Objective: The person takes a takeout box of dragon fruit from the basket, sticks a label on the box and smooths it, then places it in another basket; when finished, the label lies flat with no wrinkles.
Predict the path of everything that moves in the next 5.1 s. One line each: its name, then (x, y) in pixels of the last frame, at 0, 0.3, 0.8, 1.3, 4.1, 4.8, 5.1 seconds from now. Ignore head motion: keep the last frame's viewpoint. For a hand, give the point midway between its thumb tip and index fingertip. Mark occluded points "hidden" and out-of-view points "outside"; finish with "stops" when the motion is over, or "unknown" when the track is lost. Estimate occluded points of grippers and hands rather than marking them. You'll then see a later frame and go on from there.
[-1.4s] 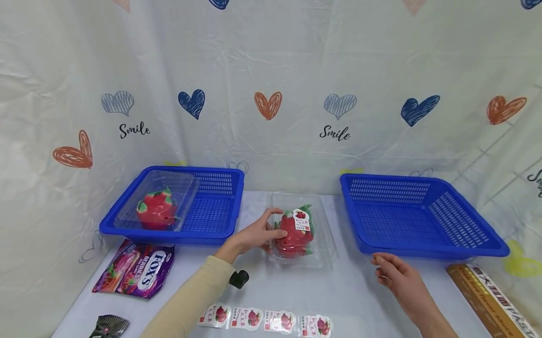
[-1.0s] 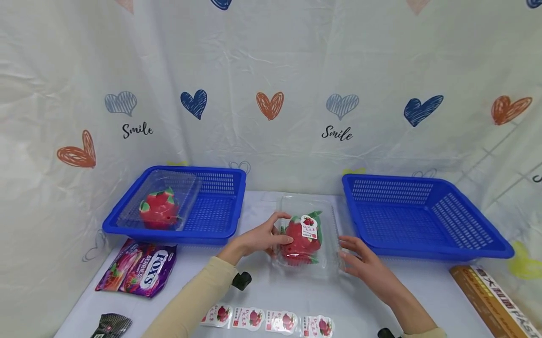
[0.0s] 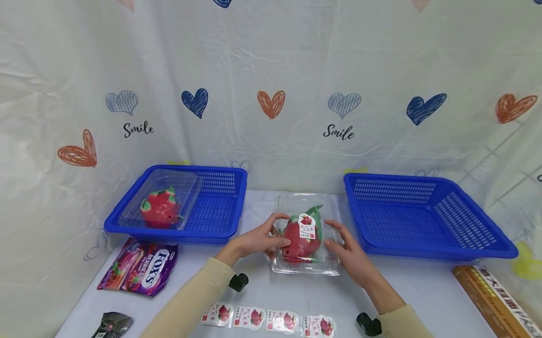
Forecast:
clear takeout box of dragon fruit: (306, 235) (314, 224) (352, 193) (403, 178) (438, 215) stops
left hand: (297, 230) (291, 207) (319, 220) (381, 237) stops
right hand: (333, 231) (344, 219) (393, 191) (446, 174) (473, 204) (476, 214) (476, 214)

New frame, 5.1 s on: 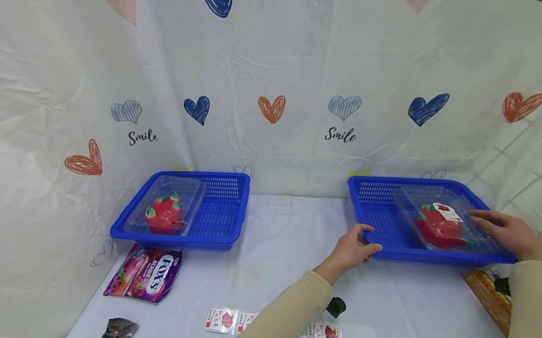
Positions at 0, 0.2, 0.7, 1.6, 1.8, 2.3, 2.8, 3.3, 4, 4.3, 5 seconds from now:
left hand: (386, 240) (386, 240) (386, 240) (386, 240) (386, 240) (386, 240) (386, 239) (386, 239) (386, 239) (378, 237) (310, 226)
right hand: (485, 215) (483, 217) (480, 214) (479, 216) (477, 218) (479, 217) (481, 212) (444, 194) (397, 212) (396, 215) (377, 226)

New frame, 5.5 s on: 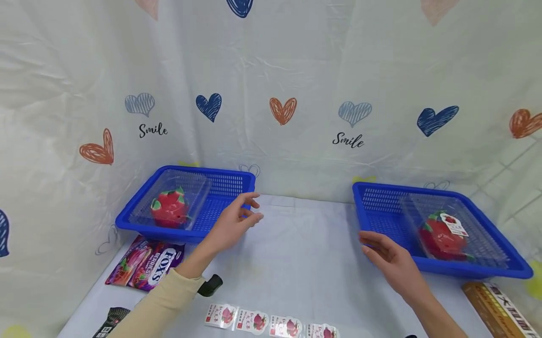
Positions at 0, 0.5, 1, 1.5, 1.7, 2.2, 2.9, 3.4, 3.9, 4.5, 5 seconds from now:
clear takeout box of dragon fruit: (172, 201) (172, 201) (172, 201) (172, 201) (173, 201) (177, 202) (197, 203) (198, 203) (205, 206) (206, 203) (200, 192)
left hand: (268, 205) (225, 190) (194, 186) (164, 195) (164, 196) (161, 195) (182, 192) (188, 194) (192, 198) (192, 194) (183, 184)
right hand: (367, 240) (315, 239) (291, 247) (273, 241) (258, 235) (237, 230) stops

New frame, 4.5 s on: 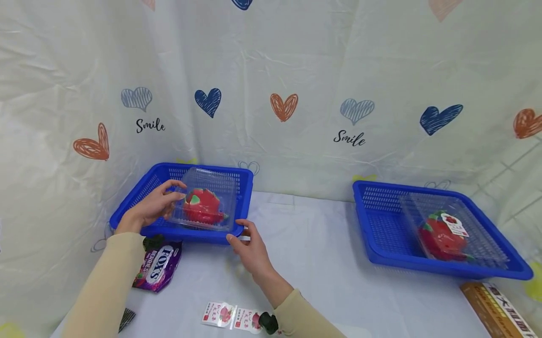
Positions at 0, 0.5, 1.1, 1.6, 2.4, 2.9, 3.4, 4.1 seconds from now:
clear takeout box of dragon fruit: (205, 201) (199, 190) (220, 169) (247, 165) (261, 172) (275, 183) (293, 204) (305, 232)
left hand: (190, 192) (181, 181) (201, 163) (226, 159) (240, 166) (253, 177) (271, 195) (290, 220)
right hand: (238, 228) (239, 227) (239, 227) (240, 228) (276, 227) (314, 234) (341, 249) (357, 292)

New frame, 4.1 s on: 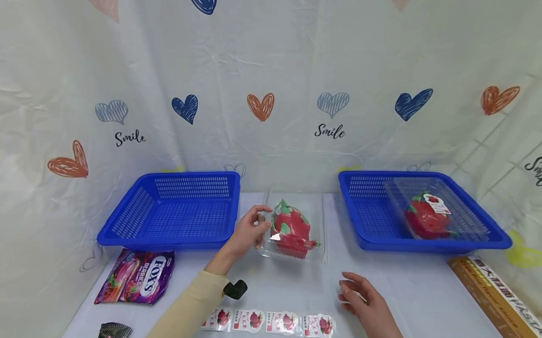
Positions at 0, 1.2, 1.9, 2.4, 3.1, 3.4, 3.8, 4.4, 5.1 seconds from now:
left hand: (278, 217) (283, 217) (281, 217) (283, 217) (286, 217) (286, 216) (284, 216) (312, 292) (306, 323)
right hand: (348, 281) (349, 324) (346, 325) (347, 326) (348, 327) (348, 326) (350, 323) (351, 320) (341, 324)

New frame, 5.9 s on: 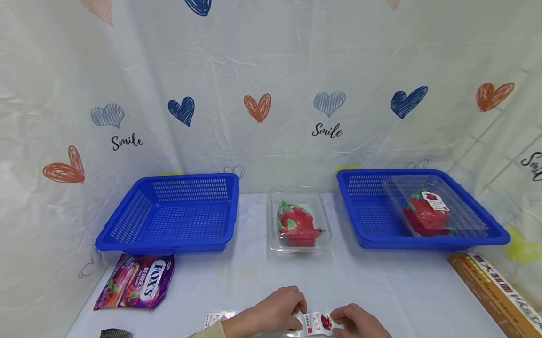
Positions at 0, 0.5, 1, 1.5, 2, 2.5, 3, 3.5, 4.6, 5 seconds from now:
dragon fruit label sticker: (319, 323) (320, 324) (322, 329) (321, 328) (319, 328) (318, 324) (316, 321) (317, 310) (319, 296) (321, 296)
left hand: (310, 322) (318, 320) (335, 323) (335, 322) (333, 318) (330, 312) (326, 308) (323, 297) (322, 281) (323, 279)
right hand: (337, 323) (339, 323) (341, 323) (344, 323) (347, 320) (343, 321) (343, 321) (343, 322) (339, 295) (338, 293)

